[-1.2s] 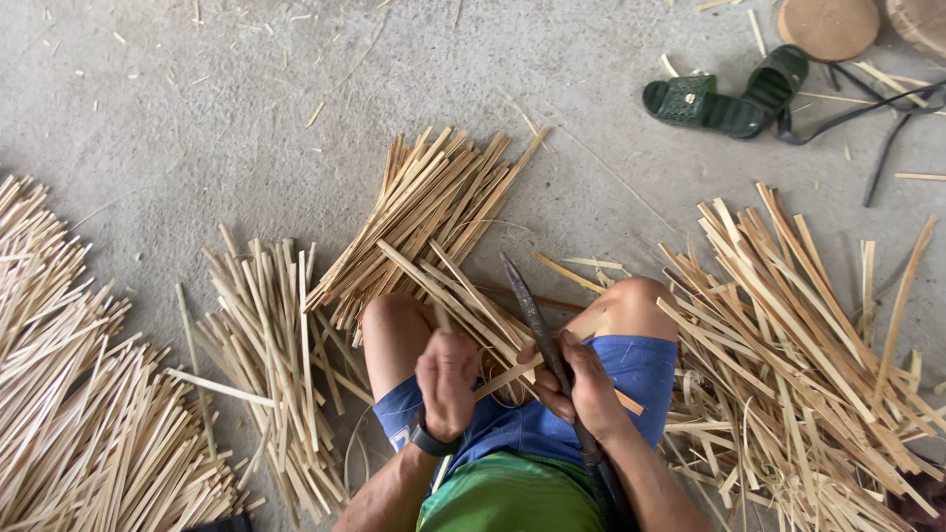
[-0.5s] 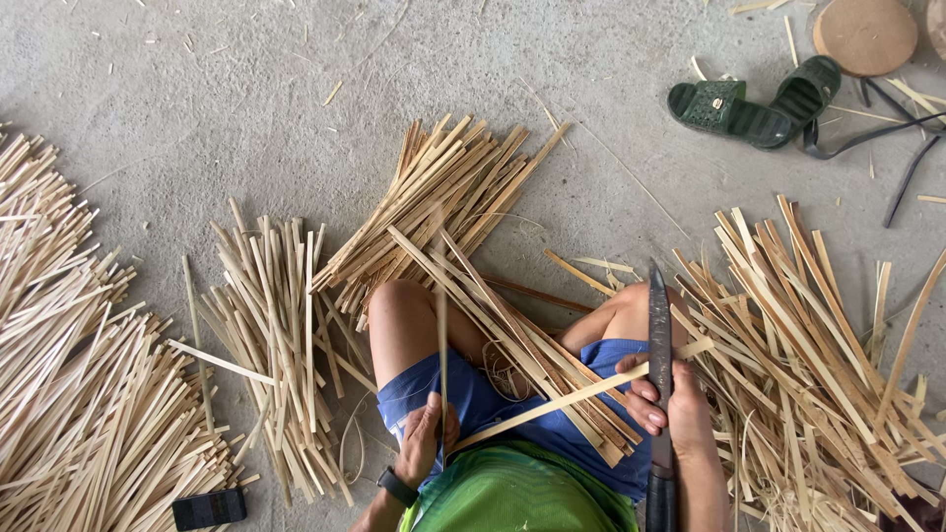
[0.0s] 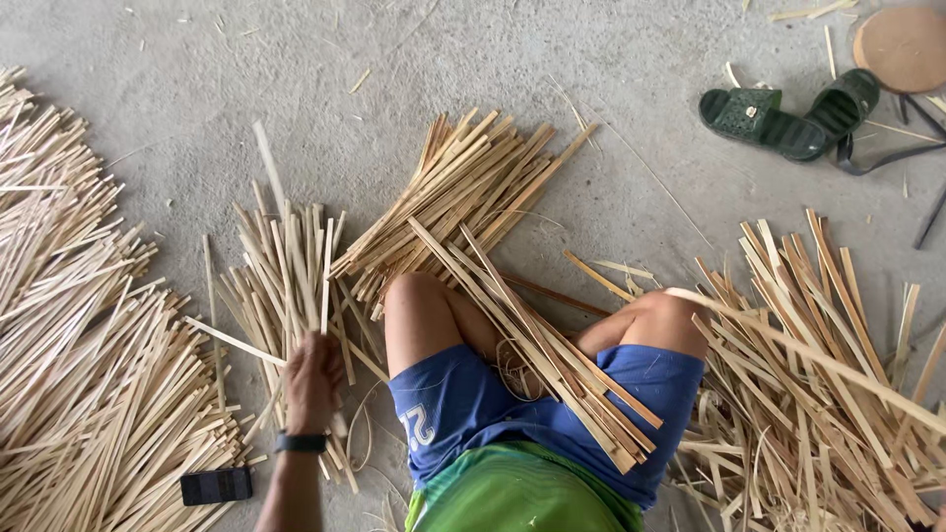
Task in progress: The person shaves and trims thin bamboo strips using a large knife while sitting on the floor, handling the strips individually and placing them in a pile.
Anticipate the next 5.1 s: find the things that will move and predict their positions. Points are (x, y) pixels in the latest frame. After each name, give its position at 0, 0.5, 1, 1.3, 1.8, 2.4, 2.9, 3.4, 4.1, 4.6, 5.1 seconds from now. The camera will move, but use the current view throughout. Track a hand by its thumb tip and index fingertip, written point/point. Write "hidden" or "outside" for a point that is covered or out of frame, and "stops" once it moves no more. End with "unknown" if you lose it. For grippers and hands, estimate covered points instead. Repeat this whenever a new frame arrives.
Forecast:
large knife with black handle: (711, 392) (763, 380) (801, 381) (722, 422) (647, 383) (619, 375) (613, 371) (624, 366) (636, 374) (679, 411) (784, 431)
long pale bamboo strip: (813, 359) (635, 352) (634, 335) (535, 226) (562, 279) (567, 279) (566, 281) (571, 266) (600, 280) (549, 267) (334, 236)
left hand: (310, 337)/(333, 347) (541, 367)/(558, 372) (470, 353)/(472, 359) (479, 271)/(474, 261) (569, 285)/(594, 261) (582, 290)/(591, 270) (581, 290)/(590, 269) (576, 278)/(589, 260) (609, 281)/(619, 271) (551, 284)/(572, 279) (397, 341)/(383, 320)
right hand: (788, 372)/(720, 368) (751, 332)/(755, 305) (777, 323)/(772, 329) (744, 343)/(675, 326) (667, 339)/(619, 296) (617, 340)/(590, 361) (603, 340)/(574, 346) (621, 347)/(588, 318) (625, 328)/(618, 279) (713, 331)/(675, 343) (822, 370)/(800, 392)

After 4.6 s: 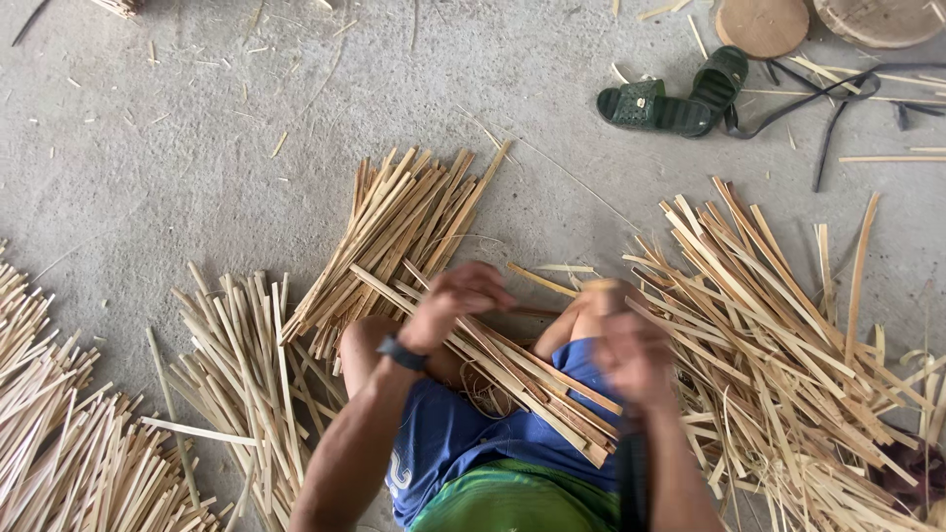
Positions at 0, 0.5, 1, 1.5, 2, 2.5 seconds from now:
large knife with black handle: (625, 396) (725, 393) (654, 400) (630, 396) (556, 389) (553, 385)
long pale bamboo strip: (480, 288) (272, 302) hidden hidden hidden hidden
flat cream bamboo strip: hidden (475, 336) (473, 336) (460, 296) (488, 298) (487, 298)
left hand: (484, 303)/(504, 294) (355, 392)/(337, 374) (483, 369)/(506, 351) (477, 317)/(492, 310) (509, 305)/(512, 288) (510, 306)/(515, 289)
right hand: (635, 314)/(609, 333) (739, 329)/(730, 353) (650, 333)/(639, 309) (630, 335)/(604, 319) (541, 341)/(518, 357) (537, 348)/(535, 380)

